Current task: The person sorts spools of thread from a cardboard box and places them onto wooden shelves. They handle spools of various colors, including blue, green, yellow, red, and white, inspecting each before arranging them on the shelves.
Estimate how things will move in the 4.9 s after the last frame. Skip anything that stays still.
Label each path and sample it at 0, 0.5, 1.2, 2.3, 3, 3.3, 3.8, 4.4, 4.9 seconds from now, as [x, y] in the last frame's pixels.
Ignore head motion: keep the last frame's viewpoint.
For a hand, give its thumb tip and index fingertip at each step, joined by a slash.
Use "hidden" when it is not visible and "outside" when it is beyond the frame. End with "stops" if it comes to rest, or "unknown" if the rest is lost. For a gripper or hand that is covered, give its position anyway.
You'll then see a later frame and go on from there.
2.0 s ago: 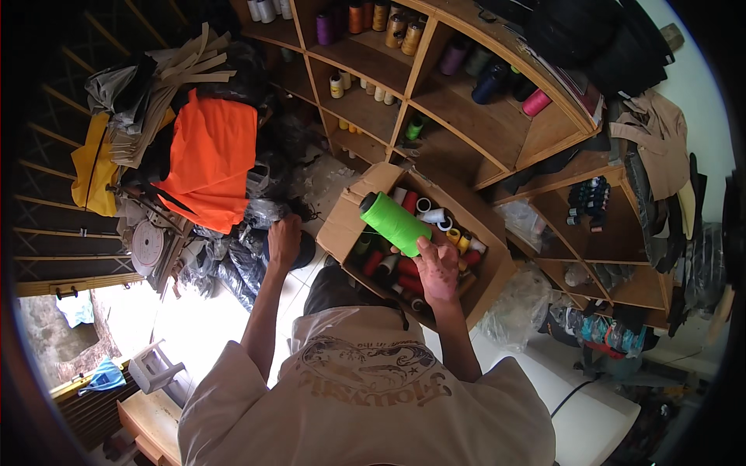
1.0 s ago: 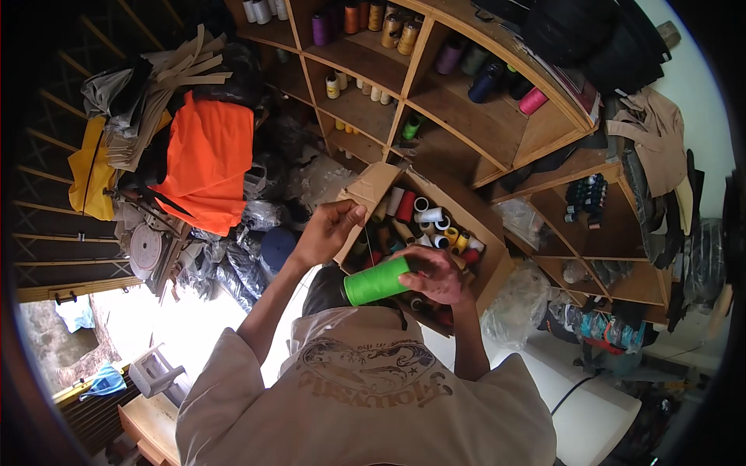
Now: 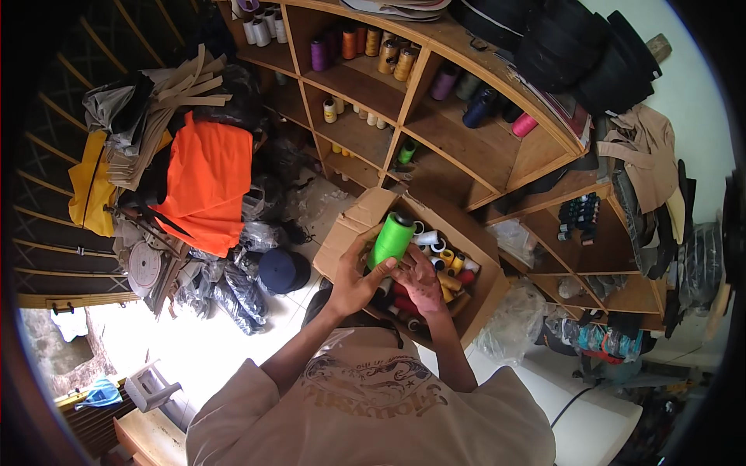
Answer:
bright green thread spool: [390, 242] [401, 218] [422, 158] [422, 150] stops
left hand: [393, 260]/[383, 226] [386, 237]/[376, 211] [321, 298]/[322, 304] [328, 323]/[328, 322] [299, 342]/[300, 341] [298, 338]/[299, 339] [296, 341]/[296, 342] [293, 345]/[295, 345] [295, 337]/[296, 337]
right hand: [393, 269]/[395, 245] [404, 228]/[412, 214] [444, 164]/[435, 155] [416, 273]/[423, 258] [437, 294]/[453, 276] [434, 299]/[457, 285] [436, 282]/[453, 271] [431, 281]/[434, 268] [426, 297]/[426, 285]

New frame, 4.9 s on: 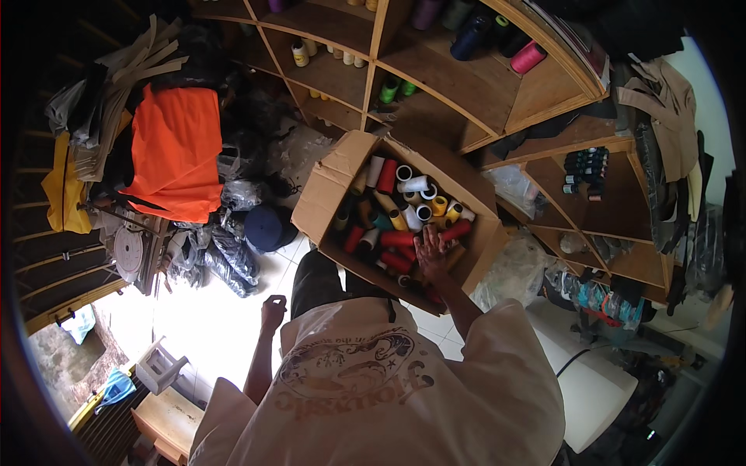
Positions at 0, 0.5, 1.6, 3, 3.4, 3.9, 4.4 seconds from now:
yellow thread spool: hidden [394, 253] [336, 247] [286, 239] [257, 237] [255, 234] [250, 230]
yellow thread spool: hidden hidden hidden [323, 248] [294, 244] [284, 241] [281, 236]
left hand: [284, 299]/[285, 299] [338, 255]/[344, 253] [311, 235]/[357, 242] [267, 235]/[305, 241] [239, 232]/[277, 240] [238, 230]/[275, 225] [233, 224]/[270, 227]
right hand: [419, 247]/[419, 235] [402, 243]/[404, 226] [403, 232]/[405, 222] [344, 228]/[339, 214] [310, 223]/[306, 208] [296, 218]/[292, 204] [294, 211]/[291, 197]

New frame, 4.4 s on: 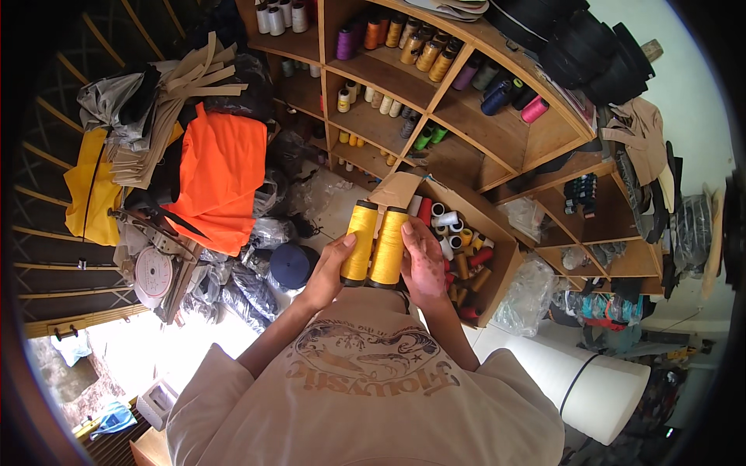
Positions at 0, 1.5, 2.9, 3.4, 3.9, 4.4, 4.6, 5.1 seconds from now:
yellow thread spool: [359, 242] [359, 251] [350, 241] [352, 220] [355, 176] [367, 157] hidden hidden
yellow thread spool: [388, 247] [372, 248] [367, 196] [374, 187] [364, 166] [375, 160] [376, 158] [382, 165]
left hand: [349, 235]/[373, 241] [350, 246]/[372, 251] [353, 248]/[356, 239] [359, 225]/[358, 217] [359, 181]/[354, 170] [371, 162]/[367, 154] [373, 155]/[369, 151] [382, 154]/[378, 148]
right hand: [406, 225]/[394, 216] [404, 230]/[392, 222] [381, 220]/[380, 206] [382, 215]/[382, 203] [377, 197]/[378, 185] [385, 192]/[387, 181] [386, 192]/[389, 178] [393, 195]/[396, 181]

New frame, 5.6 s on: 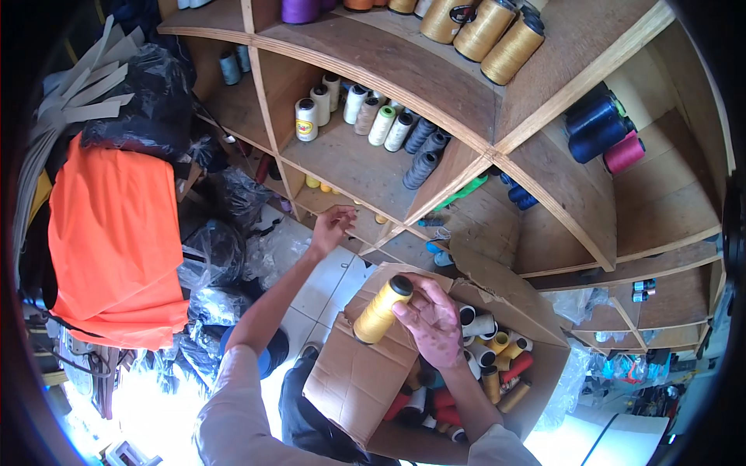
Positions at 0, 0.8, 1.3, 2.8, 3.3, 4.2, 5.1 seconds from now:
yellow thread spool: [382, 309] [345, 229] [355, 207] [368, 217] stops
left hand: [350, 218]/[352, 211] [352, 236]/[343, 217] [359, 214]/[351, 203] [291, 413]/[292, 406] [275, 400]/[277, 398] [263, 441]/[264, 438] outside/[582, 436]
right hand: [395, 310]/[400, 280] [393, 317]/[408, 287] [399, 336]/[409, 309] [433, 408]/[429, 401] [426, 408]/[426, 407] [445, 369]/[458, 364] outside/[610, 426]

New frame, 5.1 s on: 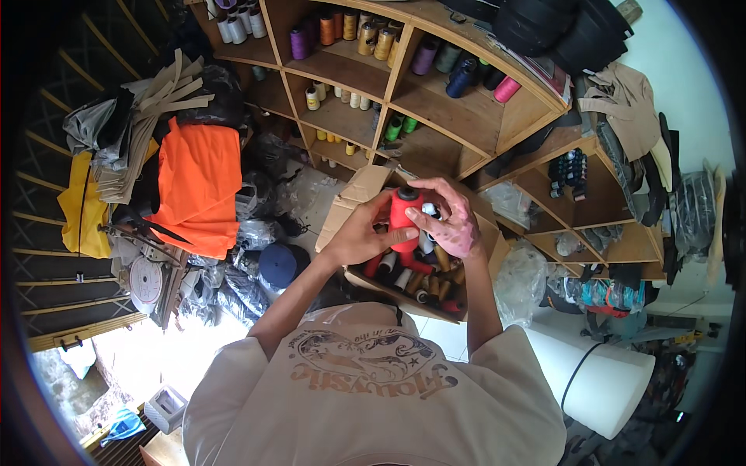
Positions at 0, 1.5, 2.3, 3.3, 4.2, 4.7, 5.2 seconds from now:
red thread spool: [404, 219] [326, 178] [356, 204] [426, 194] [416, 193] [388, 203] [405, 197]
left hand: [414, 235]/[411, 196] [332, 186]/[320, 152] [374, 198]/[358, 184] [392, 236]/[393, 250] [379, 210]/[381, 217] [388, 212]/[361, 175] [359, 207]/[351, 186]
right hand: [409, 216]/[414, 184] [454, 254]/[455, 242] [419, 218]/[407, 223] [443, 205]/[443, 197] [427, 210]/[435, 199] [418, 210]/[417, 207] [438, 201]/[426, 206]

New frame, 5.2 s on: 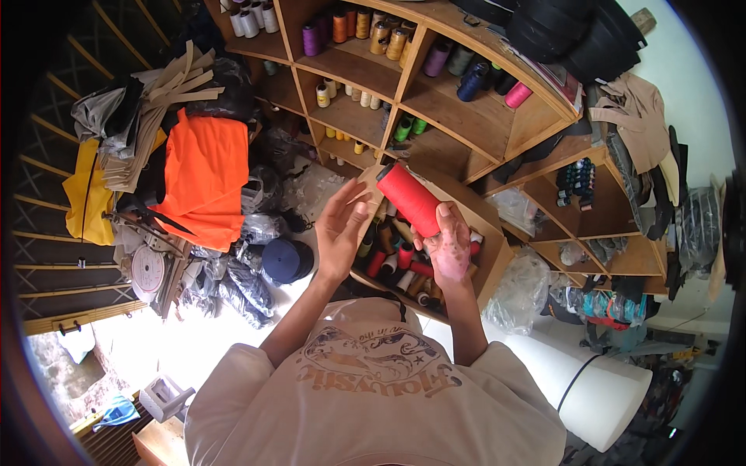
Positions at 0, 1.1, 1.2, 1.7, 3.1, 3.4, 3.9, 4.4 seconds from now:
red thread spool: [410, 199] [407, 207] [404, 208] [409, 206] [399, 213] [383, 239] [391, 216] [407, 207]
left hand: [364, 207]/[357, 186] [337, 190]/[340, 182] [356, 197]/[360, 188] [334, 205]/[308, 177] [396, 270]/[397, 272] [360, 211]/[364, 215] [375, 238]/[376, 246] [394, 260]/[400, 268]
right hand: [443, 205]/[432, 209] [444, 207]/[422, 215] [441, 209]/[421, 214] [445, 206]/[432, 213] [412, 228]/[424, 201] [398, 246]/[405, 219] [405, 228]/[413, 201] [422, 214]/[431, 191]

